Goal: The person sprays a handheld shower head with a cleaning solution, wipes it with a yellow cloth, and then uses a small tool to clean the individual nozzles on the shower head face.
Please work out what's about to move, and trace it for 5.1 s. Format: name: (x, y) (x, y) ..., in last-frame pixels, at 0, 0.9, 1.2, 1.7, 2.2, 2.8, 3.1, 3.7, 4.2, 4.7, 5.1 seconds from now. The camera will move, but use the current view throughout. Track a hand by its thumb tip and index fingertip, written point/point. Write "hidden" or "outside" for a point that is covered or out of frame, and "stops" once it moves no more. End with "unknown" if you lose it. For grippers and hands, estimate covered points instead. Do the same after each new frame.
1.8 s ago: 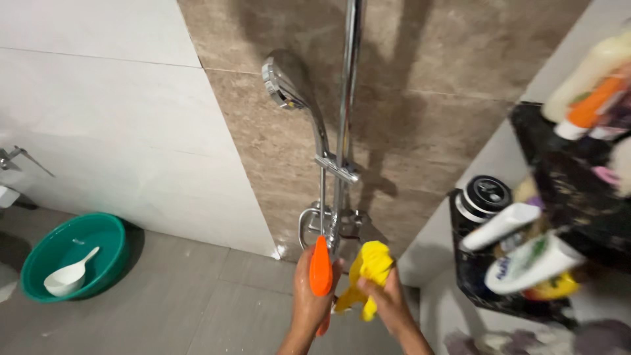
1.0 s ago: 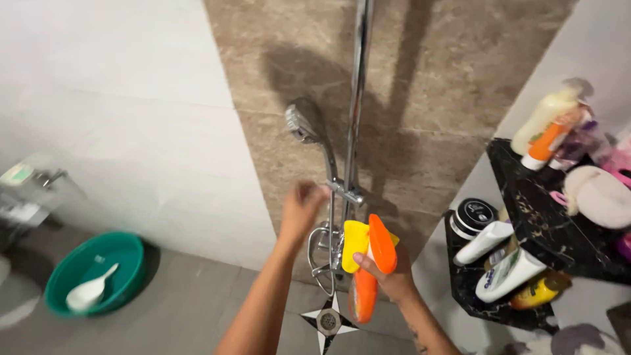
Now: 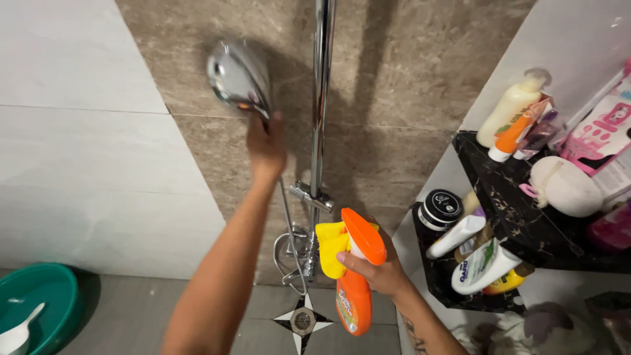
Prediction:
chrome handheld shower head: (243, 83) (283, 246) (298, 249) (273, 227) (272, 228) (273, 240) (376, 226) (481, 200) (458, 213) (450, 216) (456, 216)
orange spray bottle: (355, 281) (341, 318) (338, 320) (342, 344) (341, 344) (346, 283) (439, 269) outside (621, 176) (611, 173) outside
yellow cloth: (332, 248) (308, 302) (303, 302) (313, 334) (312, 328) (327, 260) (437, 236) outside outside outside outside
left hand: (276, 117)/(270, 123) (301, 271)/(302, 273) (313, 285)/(313, 271) (294, 250)/(300, 254) (289, 248)/(298, 254) (292, 262)/(301, 267) (377, 260)/(383, 266) (463, 231)/(468, 242) (442, 243)/(445, 252) (435, 246)/(441, 254) (439, 245)/(445, 256)
right hand: (342, 258)/(347, 223) (311, 300)/(311, 279) (308, 296)/(309, 273) (315, 329)/(318, 306) (317, 330)/(322, 299) (330, 271)/(338, 245) (451, 243)/(470, 202) outside outside outside outside

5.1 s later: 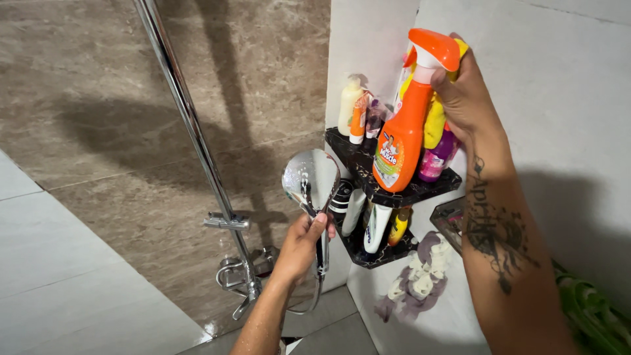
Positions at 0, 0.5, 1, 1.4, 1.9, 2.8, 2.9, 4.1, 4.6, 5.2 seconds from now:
chrome handheld shower head: (312, 185) (312, 185) (303, 188) (238, 237) (215, 277) hidden hidden (247, 202) (225, 222) (213, 256)
orange spray bottle: (407, 125) (389, 142) stops
yellow cloth: (435, 110) (454, 80) (531, 39) (321, 238) (278, 250) (225, 242) (227, 242) (258, 238) (248, 284) (248, 307)
left hand: (323, 215)/(332, 222) (323, 216)/(332, 223) (316, 220)/(323, 227) (261, 265)/(269, 271) (240, 306)/(244, 313) (267, 294)/(256, 286) (272, 294)/(263, 293) (262, 267)/(240, 242) (189, 250)/(158, 230) (199, 268)/(209, 220)
right hand: (444, 79)/(435, 41) (469, 59)/(487, 23) outside (352, 192)/(315, 190) (295, 250)/(267, 236) (211, 284)/(209, 232) (218, 281)/(217, 236) (261, 218)/(259, 233) (238, 251)/(240, 250) (234, 286)/(234, 266)

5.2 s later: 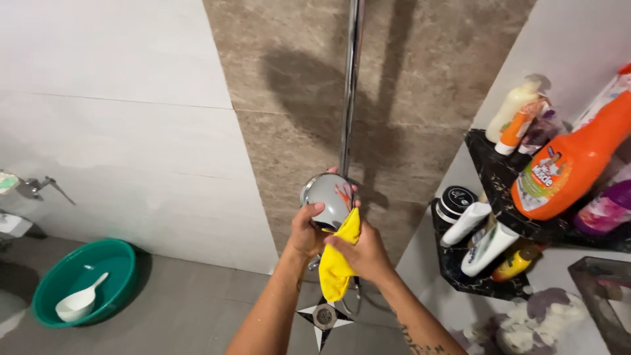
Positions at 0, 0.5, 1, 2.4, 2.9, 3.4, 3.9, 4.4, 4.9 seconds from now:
chrome handheld shower head: (328, 203) (298, 182) (327, 184) (318, 156) (294, 147) (240, 106) (193, 139) (170, 208) (169, 268)
yellow cloth: (338, 258) (349, 282) (340, 262) (334, 297) (394, 304) (308, 277) (320, 303) (311, 334) (261, 295)
left hand: (320, 207)/(337, 171) (277, 177)/(294, 142) (325, 189)/(344, 179) (345, 175)/(342, 193) (312, 162)/(316, 185) (265, 116)/(275, 147) (236, 174)/(226, 206) (224, 218)/(226, 238) (229, 274)/(217, 274)
right hand: (334, 236)/(338, 220) (338, 266)/(343, 247) (330, 216)/(327, 205) (335, 272)/(336, 270) (422, 283)/(402, 281) (305, 277)/(311, 262) (316, 310)/(318, 300) (341, 301)/(317, 301) (274, 263)/(268, 272)

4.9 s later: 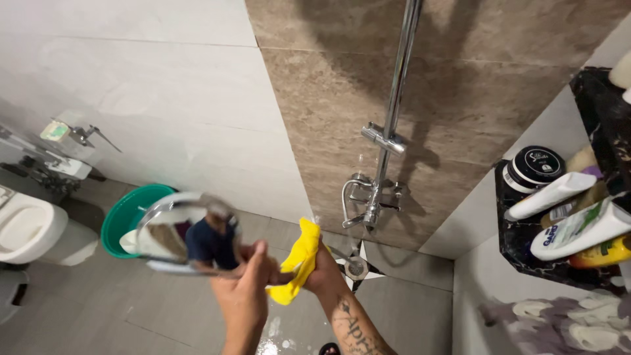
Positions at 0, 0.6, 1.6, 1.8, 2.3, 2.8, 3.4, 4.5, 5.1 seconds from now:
chrome handheld shower head: (195, 239) (94, 326) (353, 210) (341, 238) (332, 255) (292, 297) (349, 230) (312, 300) (306, 304)
yellow cloth: (298, 261) (320, 269) (353, 283) (358, 265) (353, 276) (361, 267) (365, 265) (342, 261) (333, 212)
left hand: (262, 248)/(249, 247) (181, 301)/(190, 308) (359, 247)/(357, 240) (353, 265)/(348, 254) (340, 285)/(334, 269) (308, 316)/(303, 298) (357, 259)/(353, 251) (318, 313)/(312, 293) (292, 304)/(288, 288)
right hand: (312, 228)/(306, 238) (324, 243)/(318, 247) (359, 254)/(347, 255) (369, 252)/(354, 250) (355, 250)/(348, 250) (366, 244)/(359, 246) (375, 237)/(363, 236) (336, 239)/(338, 244) (334, 191)/(333, 197)

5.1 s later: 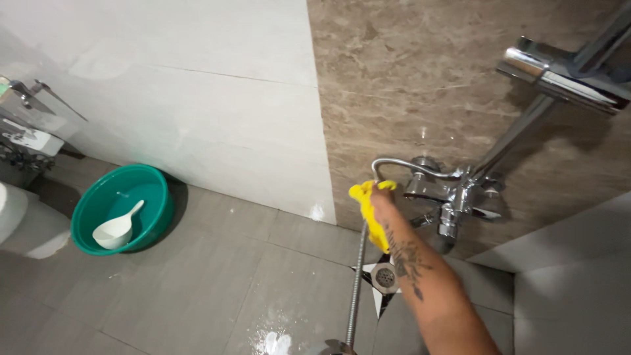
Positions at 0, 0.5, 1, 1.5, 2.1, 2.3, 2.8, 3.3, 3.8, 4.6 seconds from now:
chrome handheld shower head: (337, 348) (334, 322) (328, 279) (511, 186) outside outside outside outside outside hidden
yellow cloth: (371, 209) (380, 222) (581, 300) outside (594, 214) (613, 271) outside outside outside hidden
left hand: (315, 347)/(309, 321) (334, 337)/(330, 315) (360, 323)/(354, 316) (547, 273)/(508, 257) outside/(596, 291) outside (608, 268)/(616, 264) outside outside outside
right hand: (374, 179)/(371, 187) (375, 215)/(371, 216) outside/(567, 247) (488, 299)/(469, 262) (623, 194)/(552, 222) outside/(581, 215) outside outside unknown

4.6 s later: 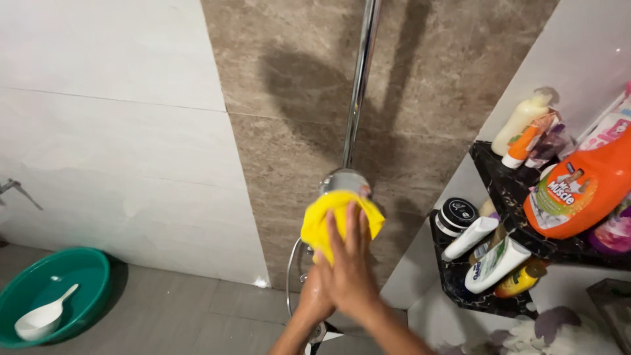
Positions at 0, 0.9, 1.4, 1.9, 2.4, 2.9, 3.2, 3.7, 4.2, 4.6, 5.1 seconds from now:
chrome handheld shower head: (345, 184) (351, 182) (335, 202) (303, 196) (290, 205) (273, 221) (281, 224) (295, 185) (293, 142) (323, 208) (305, 219)
yellow cloth: (335, 219) (363, 216) (338, 261) (341, 238) (367, 258) (375, 269) (385, 255) (429, 167) (401, 146) (414, 235) (391, 219)
left hand: (348, 268)/(346, 255) (340, 218)/(330, 203) (331, 202)/(334, 202) (316, 229)/(325, 243) (296, 231)/(301, 247) (281, 250)/(277, 246) (289, 253)/(285, 248) (305, 215)/(302, 214) (306, 176)/(299, 173) (327, 235)/(329, 224) (307, 243)/(302, 240)
right hand: (319, 246)/(331, 204) (344, 221)/(350, 211) (322, 267)/(325, 250) (319, 253)/(317, 250) (390, 232)/(370, 233) (408, 254)/(382, 240) (414, 252)/(390, 231) (400, 202)/(394, 181) (416, 169)/(392, 147) (413, 244)/(400, 225) (404, 221)/(394, 203)

